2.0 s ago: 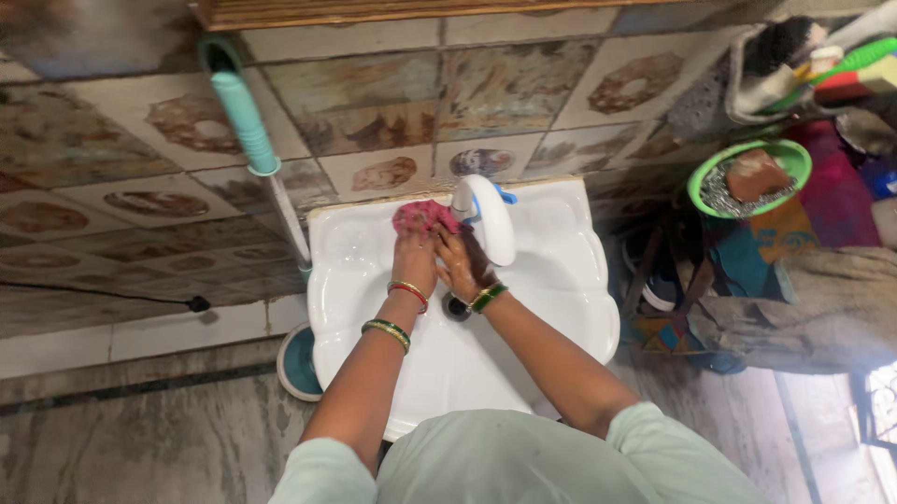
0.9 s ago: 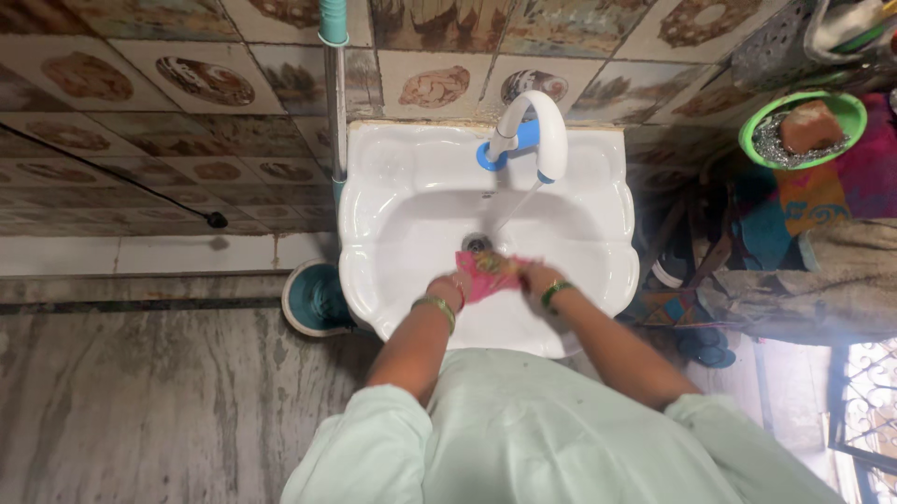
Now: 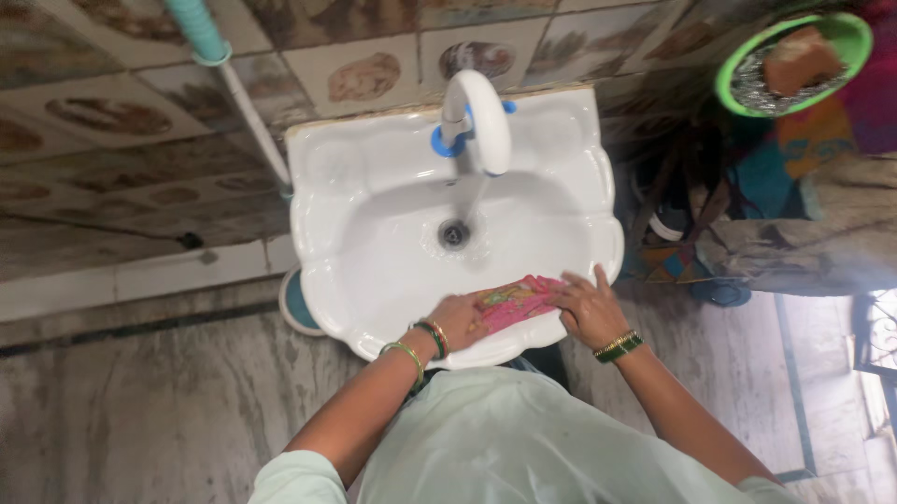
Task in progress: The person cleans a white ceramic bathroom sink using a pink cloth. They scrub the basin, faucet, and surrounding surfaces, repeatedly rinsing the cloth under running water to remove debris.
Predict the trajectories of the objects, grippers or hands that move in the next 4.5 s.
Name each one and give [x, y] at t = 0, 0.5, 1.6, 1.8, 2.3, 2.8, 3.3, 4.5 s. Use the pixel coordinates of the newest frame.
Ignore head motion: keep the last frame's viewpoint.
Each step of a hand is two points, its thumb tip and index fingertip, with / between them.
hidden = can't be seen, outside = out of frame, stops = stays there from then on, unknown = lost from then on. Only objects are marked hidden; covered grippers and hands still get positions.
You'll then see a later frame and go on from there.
pink cloth: [517, 301] [537, 158] [399, 168] [393, 151] [353, 175] [465, 217] [455, 230] [444, 227]
left hand: [486, 330]/[478, 325] [579, 208]/[556, 158] [423, 215]/[378, 169] [413, 190]/[370, 154] [346, 212]/[342, 179] [434, 212]/[431, 216] [358, 251]/[348, 214] [345, 258]/[345, 221]
right hand: [564, 313]/[548, 299] [562, 162]/[575, 130] [440, 203]/[421, 176] [412, 185]/[405, 138] [392, 197]/[371, 178] [492, 190]/[483, 191] [476, 253]/[471, 225] [442, 253]/[441, 237]

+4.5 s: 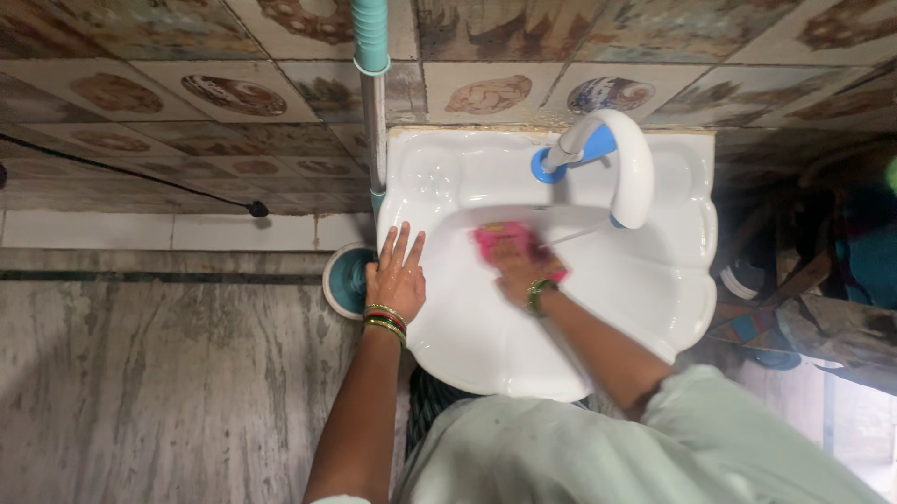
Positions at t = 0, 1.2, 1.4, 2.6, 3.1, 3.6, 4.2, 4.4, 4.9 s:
pink cloth: [510, 245] [585, 215] [555, 249] [444, 181] [432, 310] [423, 218] [436, 336] [518, 340] [595, 216]
left hand: [416, 270]/[422, 233] [575, 201]/[582, 213] [534, 229]/[536, 198] [430, 156]/[415, 179] [436, 309]/[405, 308] [423, 207]/[388, 206] [465, 349]/[433, 315] [518, 347]/[503, 328] [602, 234]/[594, 215]
right hand: [505, 273]/[505, 255] [600, 215]/[583, 224] [573, 252]/[571, 242] [479, 205]/[470, 141] [474, 207]/[468, 141] [474, 205]/[465, 141] [533, 302]/[535, 248] [562, 311]/[565, 261] [632, 221]/[636, 220]

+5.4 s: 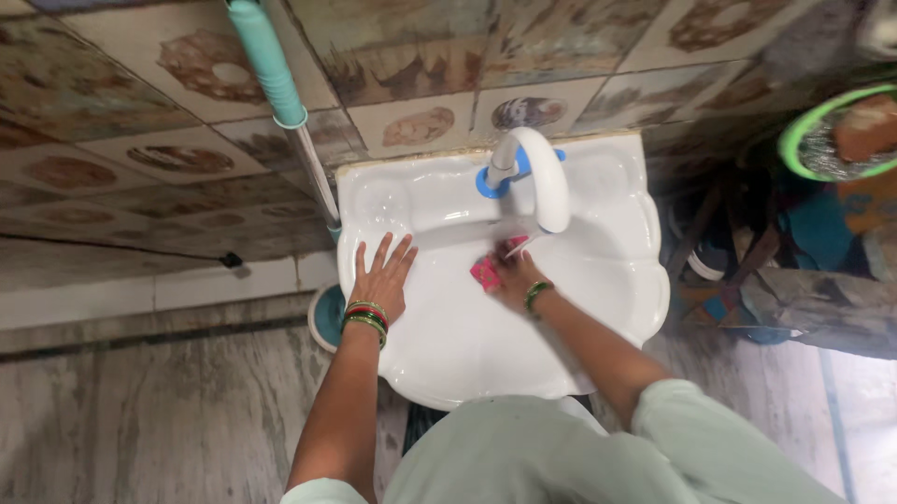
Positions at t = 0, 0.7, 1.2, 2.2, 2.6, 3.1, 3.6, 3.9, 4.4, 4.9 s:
pink cloth: [496, 265] [425, 279] [502, 285] [597, 183] [486, 206] [414, 209] [514, 233] [500, 244] [431, 185] [429, 205]
left hand: [387, 284]/[410, 243] [390, 280]/[410, 246] [380, 274]/[408, 240] [377, 273]/[404, 237] [386, 270]/[388, 226] [389, 267]/[382, 221] [388, 267]/[391, 222] [387, 267]/[389, 226] [386, 269]/[386, 226] [386, 265]/[380, 223]
right hand: [493, 286]/[493, 251] [416, 306]/[415, 278] [490, 305]/[483, 286] [585, 202]/[602, 170] [444, 246]/[474, 191] [414, 240]/[396, 216] [521, 222]/[524, 218] [515, 194]/[507, 192] [430, 214]/[437, 171] [424, 250]/[423, 211]

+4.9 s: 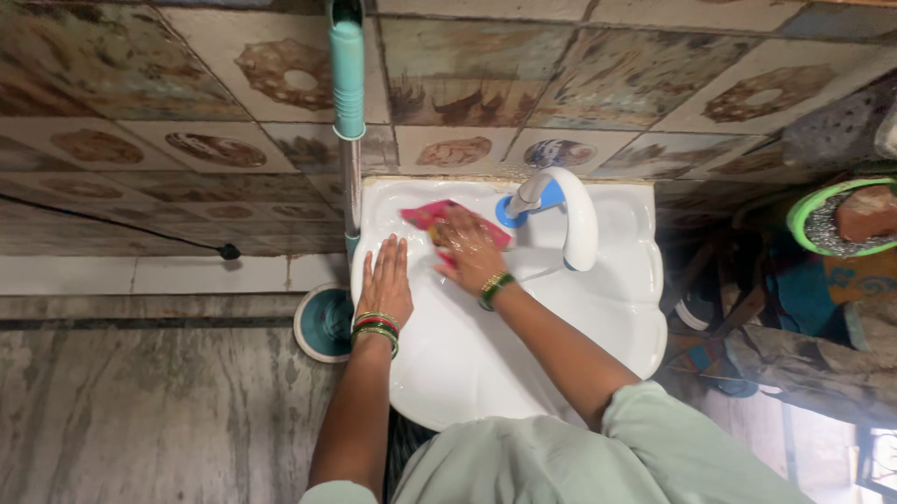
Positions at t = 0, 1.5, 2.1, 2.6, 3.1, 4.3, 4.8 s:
pink cloth: [448, 225] [502, 285] [595, 225] [598, 241] [543, 236] [526, 263] [465, 277]
right hand: [439, 268]/[442, 231] [536, 279]/[524, 267] [581, 263]/[573, 241] [550, 282]/[573, 240] [556, 279]/[548, 266] [549, 272]/[562, 266] [463, 299]/[456, 277]

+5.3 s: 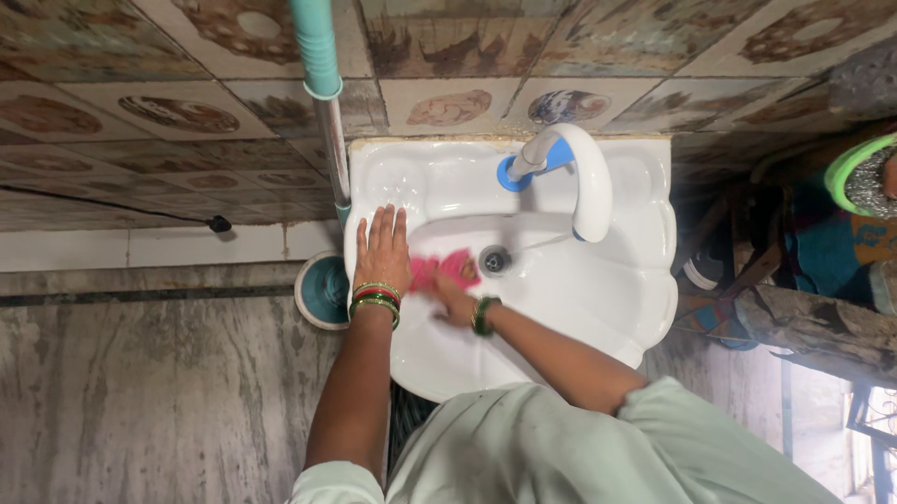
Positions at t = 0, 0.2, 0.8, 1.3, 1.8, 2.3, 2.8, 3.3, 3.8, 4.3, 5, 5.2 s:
pink cloth: [442, 272] [480, 339] [494, 249] [518, 365] [444, 298] [492, 257] [623, 164] [596, 179] [469, 171] [482, 229] [609, 171] [604, 170]
right hand: [433, 317]/[413, 284] [505, 360]/[477, 359] [496, 240]/[497, 240] [542, 368]/[514, 340] [457, 311]/[442, 293] [496, 252]/[508, 243] [590, 185]/[611, 154] [542, 189]/[550, 165] [446, 222]/[454, 168] [492, 232]/[481, 225] [576, 198]/[595, 157] [581, 192]/[584, 157]

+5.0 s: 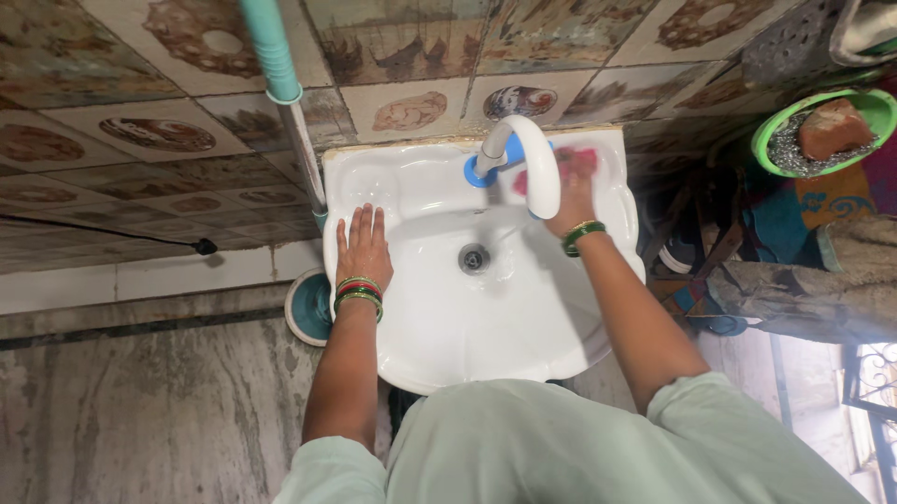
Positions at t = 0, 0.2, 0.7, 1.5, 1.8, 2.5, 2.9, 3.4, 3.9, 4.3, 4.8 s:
pink cloth: [566, 167] [561, 166] [579, 235] [502, 226] [472, 288] [460, 265] [579, 252] [461, 267] [480, 196] [514, 217] [445, 259]
left hand: [384, 245]/[378, 210] [383, 255]/[380, 225] [530, 197]/[516, 199] [388, 253]/[393, 203] [388, 249]/[390, 204] stops
right hand: [539, 195]/[552, 155] [543, 188]/[543, 157] [577, 258]/[572, 229] [512, 235]/[516, 220] [451, 316]/[454, 308] [461, 311]/[443, 285] [572, 296]/[564, 262] [471, 277]/[468, 265] [458, 219]/[478, 182] [488, 232]/[502, 225] [411, 298]/[418, 262]

